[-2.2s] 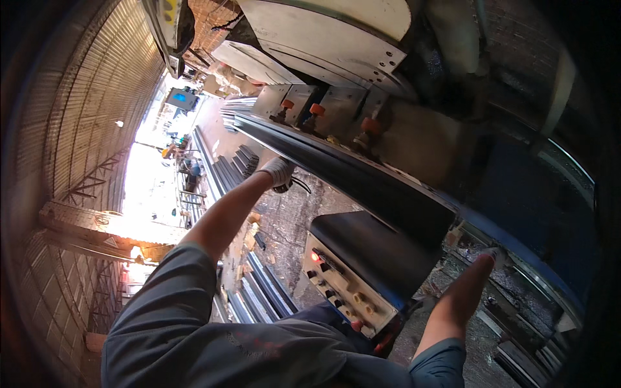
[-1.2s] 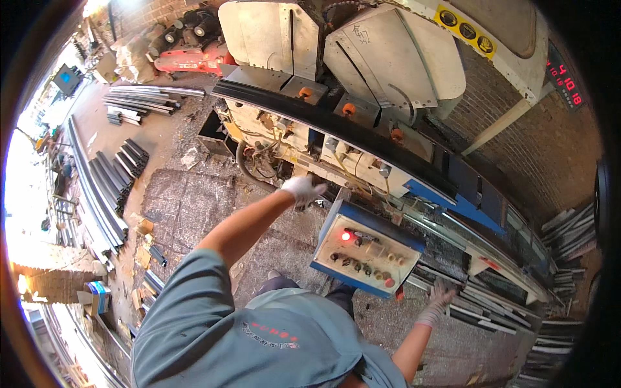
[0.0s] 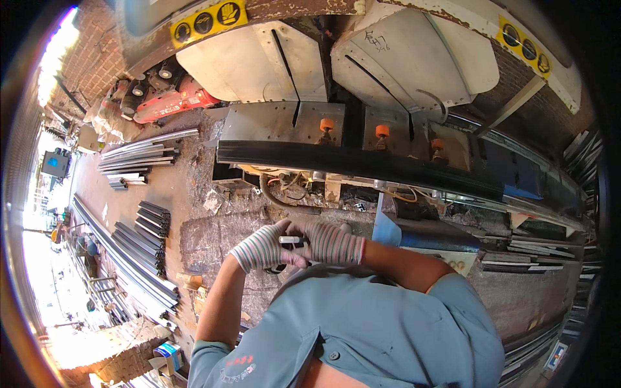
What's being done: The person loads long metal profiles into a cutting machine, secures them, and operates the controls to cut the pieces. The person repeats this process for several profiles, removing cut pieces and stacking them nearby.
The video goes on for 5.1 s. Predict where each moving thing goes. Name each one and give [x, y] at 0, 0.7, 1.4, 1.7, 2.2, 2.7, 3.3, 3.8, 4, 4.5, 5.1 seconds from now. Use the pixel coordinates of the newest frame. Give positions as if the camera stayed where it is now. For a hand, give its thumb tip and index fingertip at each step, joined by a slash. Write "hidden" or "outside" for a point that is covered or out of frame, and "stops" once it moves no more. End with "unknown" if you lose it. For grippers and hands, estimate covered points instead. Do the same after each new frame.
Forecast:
black tape measure: [292, 240] [239, 129] [272, 130] [271, 127] [275, 123] [278, 125] stops
white marker pen: [291, 240] [441, 105] [430, 124] [457, 119] [374, 103] [361, 102] stops
left hand: [303, 266]/[299, 234] [267, 119]/[260, 125] [294, 121]/[287, 123] [292, 117]/[284, 117] [297, 114]/[285, 116] [298, 113]/[284, 115] [297, 116]/[284, 113] [295, 114]/[289, 110] [294, 117]/[289, 112] stops
right hand: [292, 259]/[289, 236] [422, 113]/[421, 118] [431, 137]/[428, 133] [437, 128]/[444, 118] [350, 109]/[352, 108] [339, 111]/[342, 109] stops

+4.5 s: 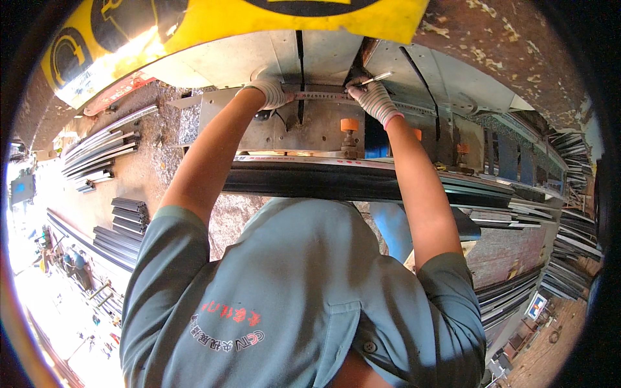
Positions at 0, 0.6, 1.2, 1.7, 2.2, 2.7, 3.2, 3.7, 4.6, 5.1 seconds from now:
left hand: [288, 97]/[280, 89] [287, 97]/[282, 89] [288, 97]/[281, 91] [294, 97]/[279, 90] [291, 93]/[273, 88] [297, 91]/[271, 94] [298, 91]/[273, 92] [300, 92]/[272, 92] [295, 94]/[272, 93] [294, 93]/[273, 93]

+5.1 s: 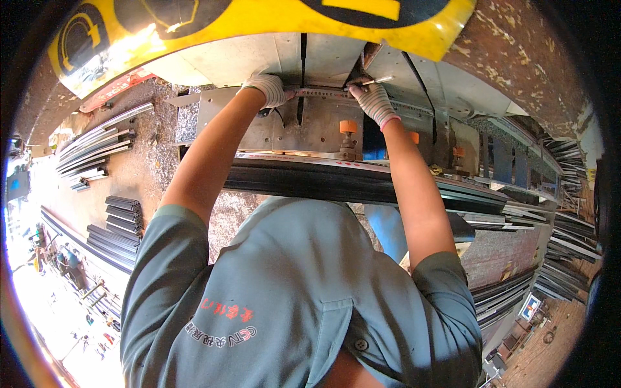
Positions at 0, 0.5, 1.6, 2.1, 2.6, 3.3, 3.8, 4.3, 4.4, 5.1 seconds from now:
black tape measure: [266, 110] [266, 110] [265, 110] [267, 108] [264, 124] [368, 257] [415, 266] [460, 238] [459, 242] [463, 238]
white marker pen: [376, 81] [376, 81] [376, 81] [415, 117] [495, 220] [383, 279] [409, 272] hidden hidden hidden
left hand: [293, 93]/[272, 93] [294, 94]/[271, 95] [295, 94]/[270, 94] [296, 92]/[273, 92] [306, 108]/[288, 114] [364, 206]/[369, 214] [396, 253]/[391, 239] [319, 229]/[310, 220] [300, 230]/[291, 221] [296, 218]/[291, 210]
right hand: [349, 87]/[349, 87] [348, 88]/[349, 88] [348, 88]/[349, 89] [385, 112]/[381, 104] [492, 215]/[497, 197] [363, 273]/[386, 245] [410, 269]/[418, 246] [450, 238]/[464, 235] [449, 241]/[463, 239] [426, 249]/[432, 242]

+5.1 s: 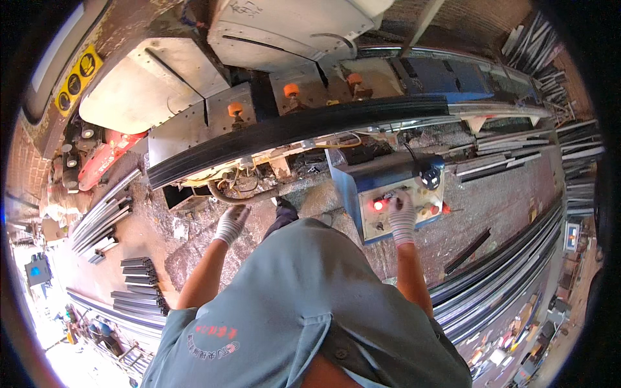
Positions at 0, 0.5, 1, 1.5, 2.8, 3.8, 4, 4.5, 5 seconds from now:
long black metal profile: [296, 126] [282, 138] [297, 137] [345, 77] [358, 71] [370, 69] stops
left hand: [247, 211]/[245, 207] [187, 190]/[170, 184] [187, 176]/[174, 170] [264, 97]/[252, 90] [292, 84]/[284, 83] [292, 84]/[282, 82] [291, 84]/[282, 81] [292, 85]/[281, 79] [283, 85]/[278, 81]
right hand: [392, 198]/[397, 189] [331, 145]/[335, 133] [340, 138]/[338, 127] [403, 78]/[408, 68] [393, 65]/[393, 58] [316, 79]/[314, 71] [315, 78]/[314, 71] stops

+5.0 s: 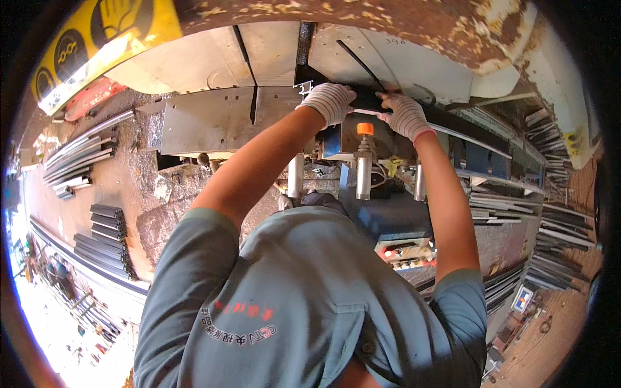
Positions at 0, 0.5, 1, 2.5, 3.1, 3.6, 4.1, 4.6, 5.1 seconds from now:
long black metal profile: [430, 116] [431, 118] [425, 115] [442, 121] [428, 115] stops
left hand: [352, 110]/[346, 100] [350, 108]/[344, 94] [346, 107]/[338, 93] [341, 102]/[337, 84] [350, 106]/[345, 96] [353, 105]/[352, 96] [351, 105]/[351, 95] [349, 108]/[348, 95] [355, 105]/[348, 95]
right hand: [380, 115]/[384, 104] [388, 116]/[394, 106] [414, 120]/[419, 112] [403, 259]/[402, 263] [399, 261]/[404, 259] [405, 258]/[409, 257] [413, 257]/[411, 259] [408, 256]/[411, 252] [408, 256]/[410, 259]

